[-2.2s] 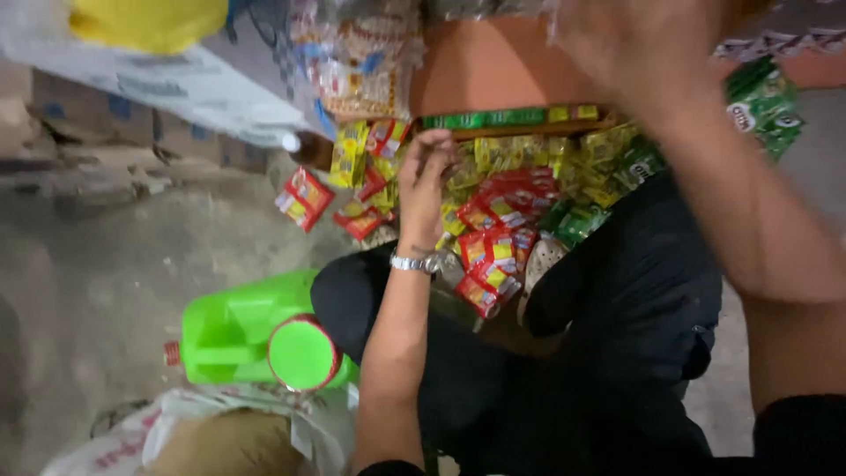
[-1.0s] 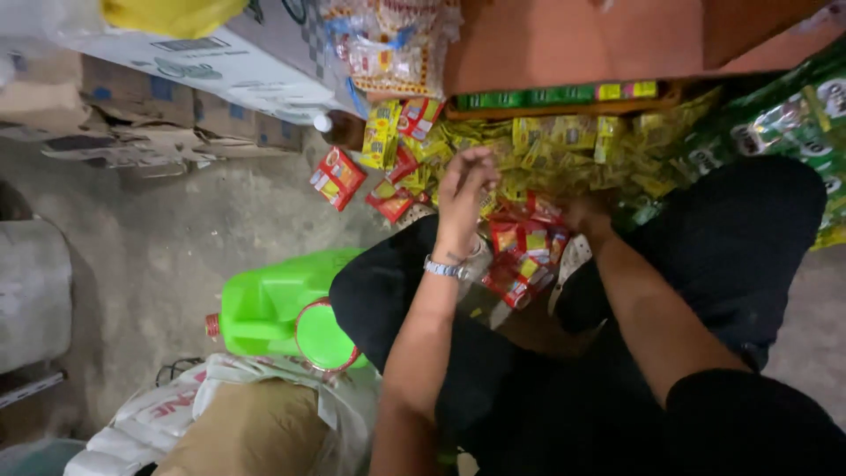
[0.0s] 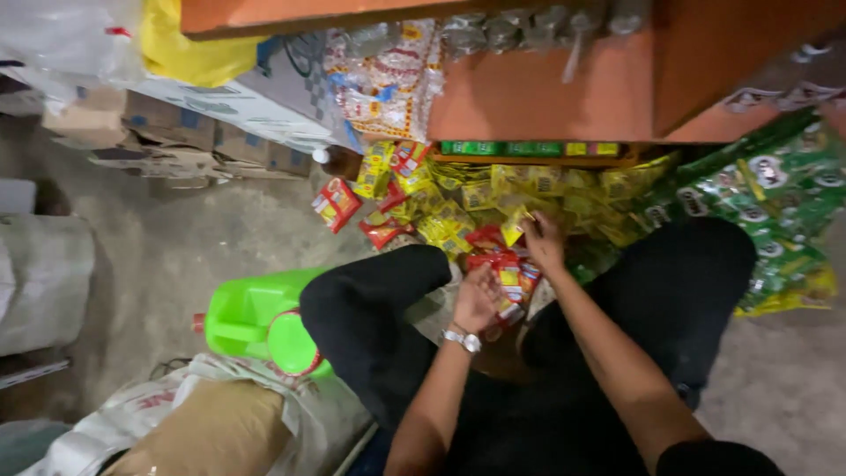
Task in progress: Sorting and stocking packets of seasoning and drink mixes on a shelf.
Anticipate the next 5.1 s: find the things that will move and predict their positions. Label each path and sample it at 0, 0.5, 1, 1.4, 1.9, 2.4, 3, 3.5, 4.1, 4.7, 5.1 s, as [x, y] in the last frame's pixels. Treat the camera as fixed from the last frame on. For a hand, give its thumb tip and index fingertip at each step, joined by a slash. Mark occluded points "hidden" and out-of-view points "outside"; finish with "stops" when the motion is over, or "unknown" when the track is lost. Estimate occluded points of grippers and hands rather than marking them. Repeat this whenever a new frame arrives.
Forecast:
yellow Magic Sarap sachet strip: [518, 225] [460, 285] [472, 307] [456, 298] [480, 287] [568, 217] [480, 293] [458, 299] [488, 257] [531, 223] [467, 287]
left hand: [485, 267]/[491, 268] [432, 261]/[448, 246] [464, 331]/[472, 307] [434, 288]/[425, 288] [448, 295]/[443, 274] [503, 298]/[501, 284] [433, 272]/[441, 264] [426, 302]/[436, 283] [450, 305]/[468, 278] [465, 276]/[473, 270] [429, 273]/[444, 259]
right hand: [520, 223]/[523, 218] [490, 323]/[494, 314] [488, 314]/[493, 280] [475, 296]/[473, 296] [485, 298]/[483, 277] [567, 267]/[562, 232] [488, 301]/[486, 286] [477, 310]/[487, 277] [494, 292]/[490, 258] [541, 267]/[528, 234] [473, 295]/[473, 290]

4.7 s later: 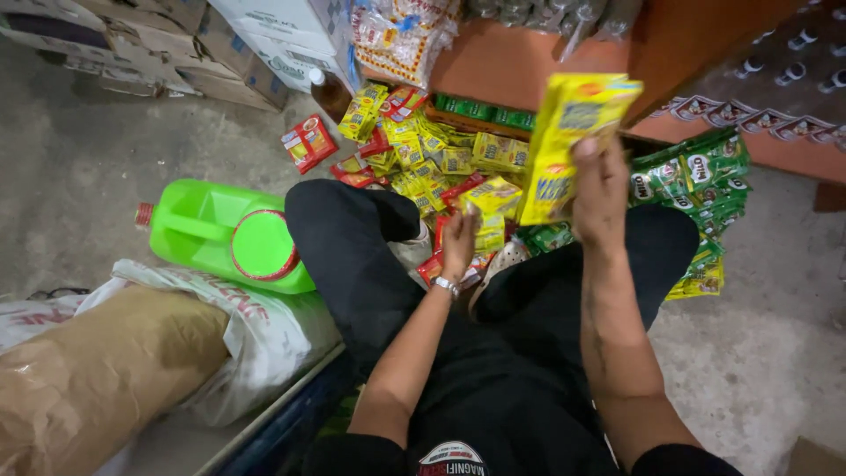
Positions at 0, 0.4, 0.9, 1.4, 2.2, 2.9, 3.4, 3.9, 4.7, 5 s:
yellow Magic Sarap sachet strip: [566, 148] [494, 200] [487, 182] [498, 176] outside outside outside outside outside outside
left hand: [476, 213]/[483, 212] [454, 190]/[469, 182] [480, 179]/[485, 172] [482, 171]/[478, 162] outside outside outside outside outside [433, 95]/[423, 80]
right hand: [597, 141]/[586, 121] [509, 190]/[506, 193] [514, 189]/[518, 168] [518, 200]/[520, 178] outside outside outside outside outside [435, 76]/[431, 69]

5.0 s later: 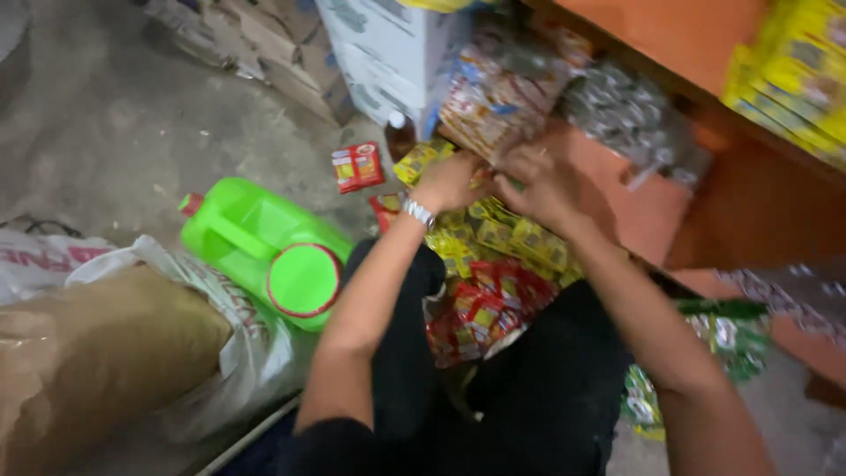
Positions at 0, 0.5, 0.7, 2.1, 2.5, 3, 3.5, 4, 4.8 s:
yellow Magic Sarap sachet strip: [420, 161] [450, 188] [454, 188] [468, 190] [487, 190] [526, 155] [582, 145] [551, 157] [483, 183]
left hand: [488, 189]/[482, 171] [478, 201]/[473, 193] [474, 201]/[465, 172] [447, 171]/[448, 161] [467, 181]/[465, 177] [510, 201]/[500, 174] [516, 233]/[518, 221] [476, 195]/[470, 192] [492, 190]/[486, 178]
right hand: [500, 181]/[498, 173] [449, 198]/[460, 187] [455, 189]/[460, 182] [475, 228]/[471, 199] [481, 201]/[476, 193] [531, 161]/[526, 146] [610, 129]/[618, 121] [582, 151]/[582, 137] [508, 211]/[521, 176]

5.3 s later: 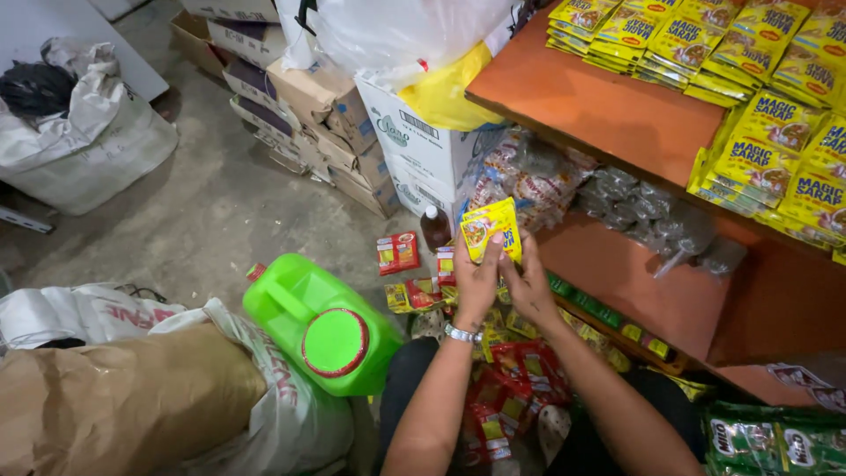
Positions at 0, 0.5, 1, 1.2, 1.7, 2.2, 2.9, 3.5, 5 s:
yellow Magic Sarap sachet strip: [490, 231] [573, 216] [600, 209] [586, 216] [493, 252] [479, 254] [561, 212] [522, 239] [647, 108]
left hand: [496, 236]/[486, 223] [536, 295]/[538, 271] [500, 274]/[504, 259] [476, 251]/[481, 237] [464, 243]/[471, 206] [453, 226]/[469, 210] [503, 282]/[504, 267] [468, 238]/[477, 240] [630, 99]/[641, 68]
right hand: [503, 252]/[508, 226] [583, 216]/[605, 192] [619, 216]/[642, 191] [615, 217]/[625, 192] [504, 254]/[509, 216] [481, 257]/[486, 222] [579, 208]/[594, 183] [559, 220]/[551, 213] [574, 195]/[631, 158]

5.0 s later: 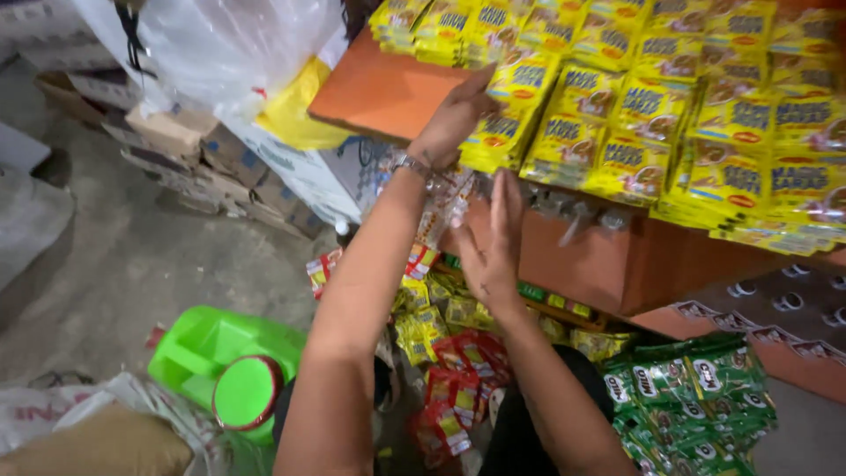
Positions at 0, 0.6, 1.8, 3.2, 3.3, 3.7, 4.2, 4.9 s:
yellow Magic Sarap sachet strip: [509, 112] [483, 117] stops
yellow Magic Sarap sachet strip: hidden hidden hidden [372, 239] [370, 234] [352, 258] [390, 267] [397, 283]
left hand: [499, 102]/[505, 66] [436, 153]/[441, 153] [407, 219]/[411, 213] [391, 268]/[375, 239] [389, 259]/[383, 241] [359, 248]/[357, 241] [365, 231]/[362, 227] [380, 239]/[379, 233]
right hand: [457, 219]/[498, 172] [428, 236]/[441, 206] [378, 275]/[381, 264] [375, 210]/[381, 204] [372, 210]/[382, 205] [386, 267]/[384, 255] [415, 300]/[412, 280] [407, 323]/[397, 305]

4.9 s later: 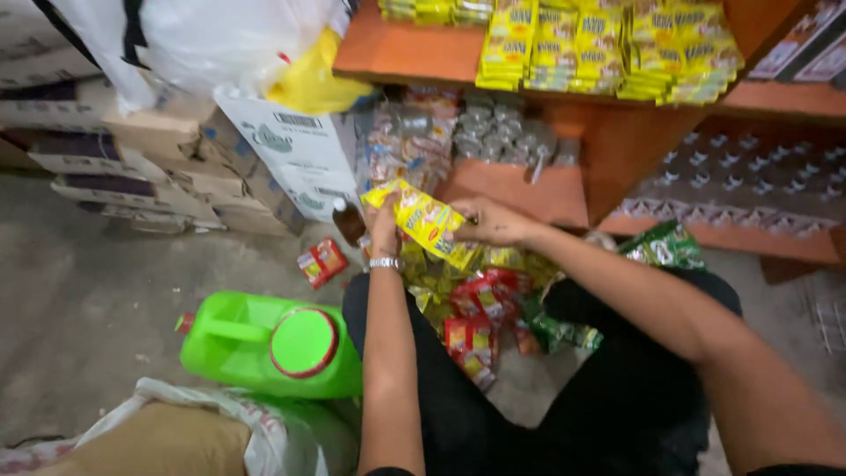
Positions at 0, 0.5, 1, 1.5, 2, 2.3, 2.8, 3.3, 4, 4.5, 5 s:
yellow Magic Sarap sachet strip: [423, 222] [440, 237] [501, 208] [534, 217] [547, 235] [550, 235] [529, 221] [514, 202] [571, 198] [683, 175] [543, 219]
left hand: [395, 192]/[394, 188] [413, 199]/[418, 198] [459, 209]/[466, 213] [497, 241]/[505, 264] [489, 255]/[497, 257] [493, 247]/[502, 252] [508, 203]/[515, 193] [509, 194]/[511, 189] [521, 235]/[527, 220] [514, 231]/[518, 230] [509, 186]/[523, 187]
right hand: [447, 242]/[435, 229] [454, 249]/[452, 231] [516, 214]/[508, 203] [552, 214]/[545, 210] [557, 222]/[557, 203] [558, 205]/[564, 184] [536, 225]/[544, 198] [511, 217]/[535, 193] [568, 187]/[587, 161] [686, 168]/[703, 151] [566, 206]/[577, 181]

